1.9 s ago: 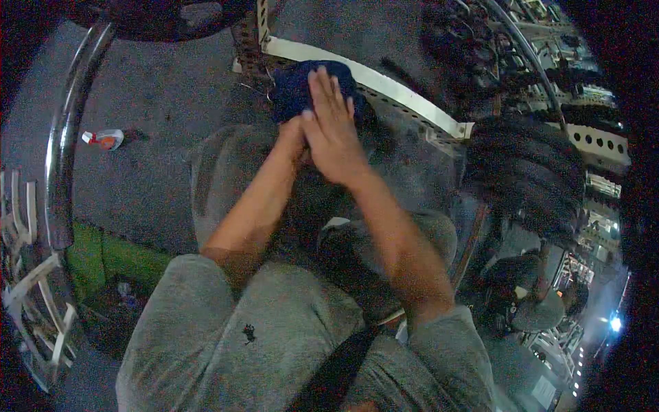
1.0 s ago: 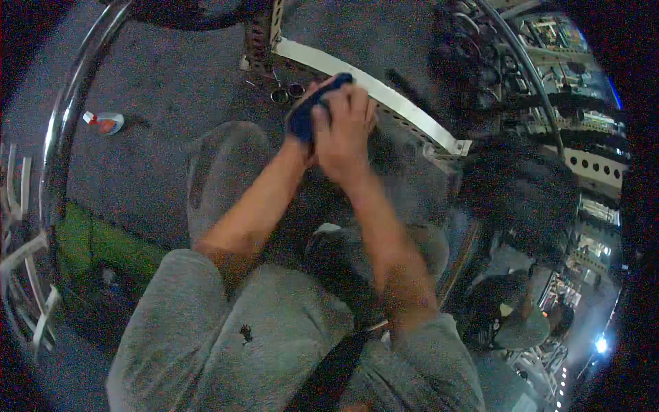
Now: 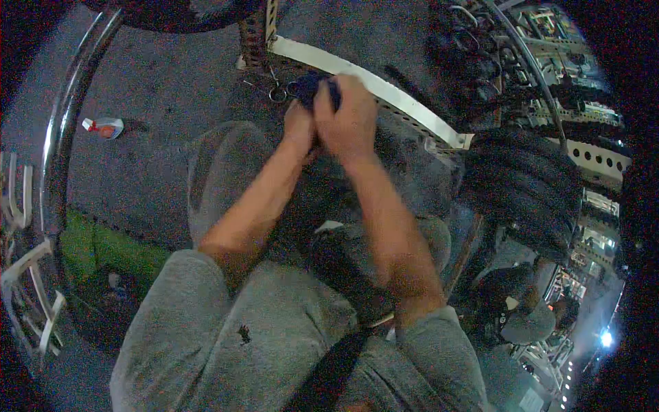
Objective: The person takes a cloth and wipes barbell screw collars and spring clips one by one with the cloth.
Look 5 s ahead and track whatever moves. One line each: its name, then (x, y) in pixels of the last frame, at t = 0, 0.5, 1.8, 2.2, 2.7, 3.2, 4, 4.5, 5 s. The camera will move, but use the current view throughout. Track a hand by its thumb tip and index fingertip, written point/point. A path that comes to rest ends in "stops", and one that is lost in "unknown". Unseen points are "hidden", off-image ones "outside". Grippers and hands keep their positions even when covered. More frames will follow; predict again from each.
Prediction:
dark blue cloth: (312, 90) (387, 91) (287, 75) (355, 93) (473, 106) (377, 108) (350, 57) (319, 64) (310, 82)
chrome star-shaped screw collar: hidden (330, 106) hidden (340, 119) (318, 116) (296, 123) hidden hidden hidden
left hand: (312, 84)/(333, 85) (317, 75)/(354, 73) (300, 72)/(312, 76) (340, 86)/(372, 101) (308, 84)/(356, 87) (266, 95)/(307, 88) (315, 37)/(310, 42) (292, 44)/(308, 66) (287, 56)/(296, 75)
right hand: (321, 90)/(333, 81) (409, 76)/(408, 76) (296, 101)/(296, 65) (387, 80)/(370, 85) (533, 101)/(510, 111) (426, 83)/(391, 77) (333, 66)/(313, 69) (303, 88)/(299, 82) (297, 97)/(289, 88)

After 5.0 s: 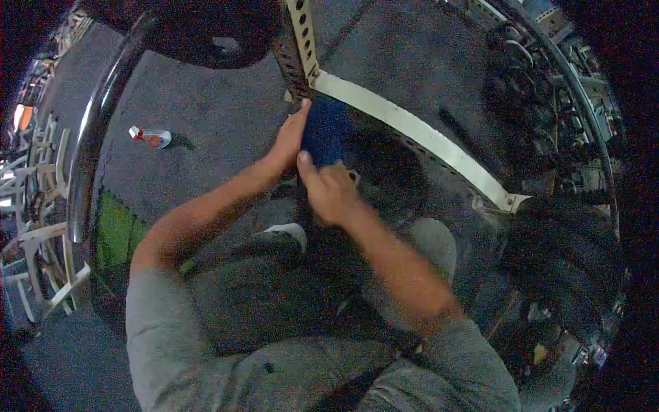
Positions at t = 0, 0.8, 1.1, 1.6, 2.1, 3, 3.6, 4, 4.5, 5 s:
dark blue cloth: (325, 131) (347, 161) (346, 170) (353, 135) (325, 113) (327, 127) (368, 116) (353, 119) (358, 116) (365, 128)
chrome star-shaped screw collar: hidden (340, 128) (342, 136) (310, 113) hidden hidden hidden hidden hidden hidden
left hand: (308, 98)/(322, 118) (345, 148)/(344, 94) (341, 161)/(351, 107) (327, 127)/(324, 102) (287, 90)/(330, 98) (301, 93)/(333, 107) (335, 106)/(347, 114) (319, 97)/(353, 108) (345, 123)/(349, 110) (354, 144)/(353, 124)
right hand: (306, 149)/(306, 135) (369, 111)/(342, 108) (361, 111)/(344, 117) (386, 103)/(356, 113) (310, 136)/(309, 112) (327, 144)/(324, 131) (350, 115)/(358, 113) (335, 135)/(341, 117) (358, 119)/(361, 121) (372, 129)/(369, 122)

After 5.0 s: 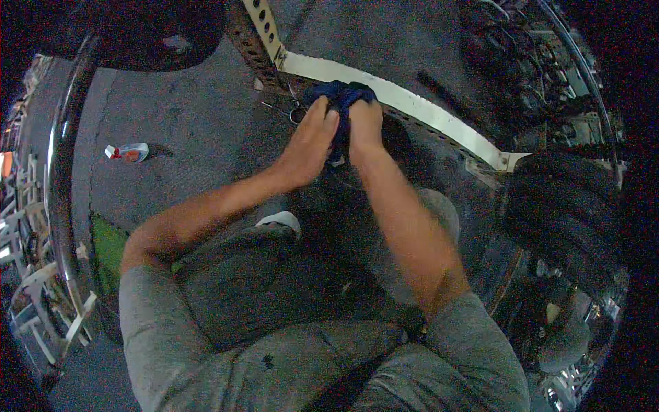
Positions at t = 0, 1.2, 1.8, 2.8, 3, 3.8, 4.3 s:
dark blue cloth: (341, 101) (315, 99) (331, 102) (325, 99) (325, 96) (314, 100) (339, 103)
left hand: (329, 118)/(325, 98) (282, 57)/(327, 82) (313, 102)/(314, 97) (305, 96)/(327, 96) (305, 105)/(314, 95) (299, 97)/(318, 99) (293, 96)/(316, 98)
right hand: (348, 100)/(344, 94) (304, 114)/(305, 95) (328, 97)/(326, 101) (322, 110)/(330, 92) (324, 102)/(331, 86) (313, 96)/(331, 92) (340, 73)/(336, 77)

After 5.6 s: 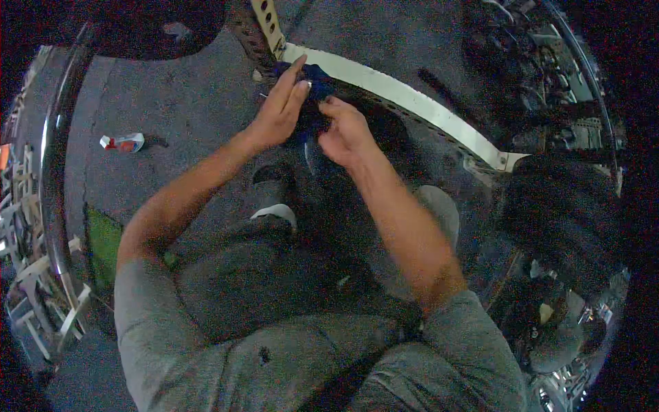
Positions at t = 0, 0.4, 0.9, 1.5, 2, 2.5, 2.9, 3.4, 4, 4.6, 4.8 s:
dark blue cloth: (313, 101) (288, 114) (331, 132) (456, 109) (470, 121) (465, 125) (377, 116) (331, 113) (303, 136) (346, 86) (386, 83)
chrome star-shaped screw collar: (306, 81) (311, 90) (316, 101) hidden hidden (341, 128) (341, 128) (341, 128) (341, 128) (341, 128) hidden
left hand: (299, 79)/(306, 64) (289, 91)/(290, 93) (314, 112)/(326, 72) (306, 148)/(322, 138) (331, 143)/(349, 122) (367, 110)/(368, 92) (352, 129)/(351, 103) (323, 109)/(319, 98) (295, 99)/(287, 91) (375, 78)/(367, 61) (411, 153)/(408, 121)
right hand: (320, 98)/(313, 95) (302, 127)/(298, 124) (347, 103)/(329, 100) (470, 77)/(468, 70) (508, 103)/(493, 98) (492, 101)/(470, 102) (413, 114)/(407, 112) (437, 191)/(452, 188) (429, 188)/(442, 191) (451, 119)/(432, 114) (420, 99)/(395, 95)

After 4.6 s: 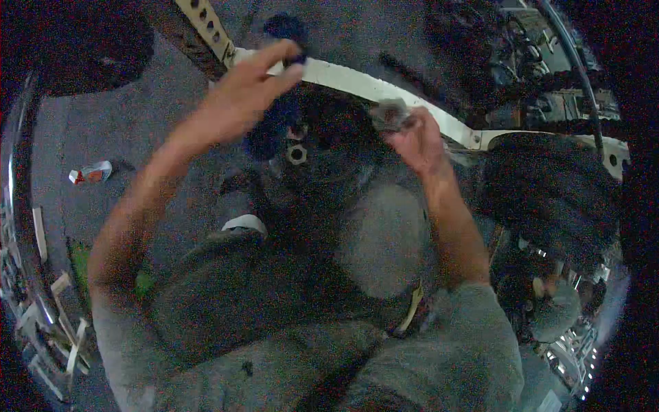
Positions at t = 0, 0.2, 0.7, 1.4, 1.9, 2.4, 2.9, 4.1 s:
dark blue cloth: (278, 95) (322, 83) (299, 73) (304, 104) (284, 108) (294, 98) (299, 95) (304, 115)
chrome star-shaped screw collar: (391, 115) hidden hidden hidden (306, 79) hidden hidden hidden
left hand: (307, 80)/(302, 61) (359, 158)/(353, 121) (339, 185)/(347, 138) (302, 98)/(296, 78) (282, 75)/(281, 76) (301, 100)/(294, 79) (289, 70)/(287, 73) (298, 96)/(300, 76)
right hand: (410, 108)/(388, 104) (368, 93)/(340, 92) (362, 73)/(322, 76) (320, 96)/(306, 99) (300, 88)/(311, 73) (316, 72)/(312, 81) (289, 94)/(308, 83) (305, 82)/(309, 84)

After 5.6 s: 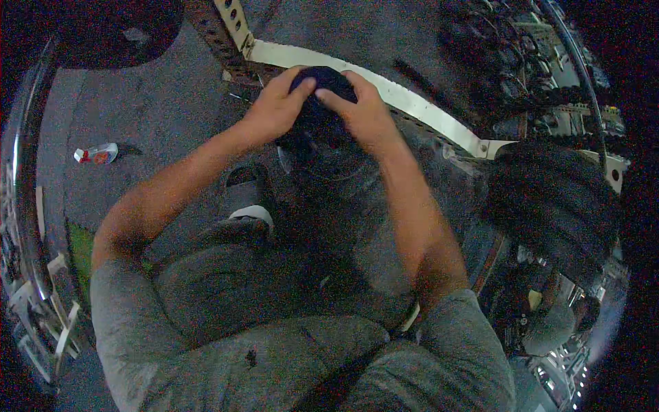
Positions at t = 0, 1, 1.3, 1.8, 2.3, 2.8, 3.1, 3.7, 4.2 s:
dark blue cloth: (322, 99) (319, 99) (323, 111) (307, 107) (301, 90) (279, 82) (302, 82) (290, 73) (304, 78)
chrome star-shaped screw collar: hidden hidden hidden (327, 103) (331, 81) (359, 72) (326, 84) (316, 85) (336, 89)
left hand: (314, 81)/(310, 70) (316, 86)/(316, 78) (318, 89)/(321, 95) (300, 71)/(297, 92) (295, 61)/(304, 73) (258, 54)/(274, 64) (289, 62)/(307, 66) (302, 70)/(306, 72) (322, 107)/(313, 81)
right hand: (319, 96)/(329, 86) (315, 105)/(322, 88) (318, 101)/(327, 94) (331, 77)/(331, 85) (320, 81)/(324, 85) (366, 69)/(354, 70) (325, 85)/(337, 73) (323, 81)/(321, 76) (332, 75)/(325, 78)

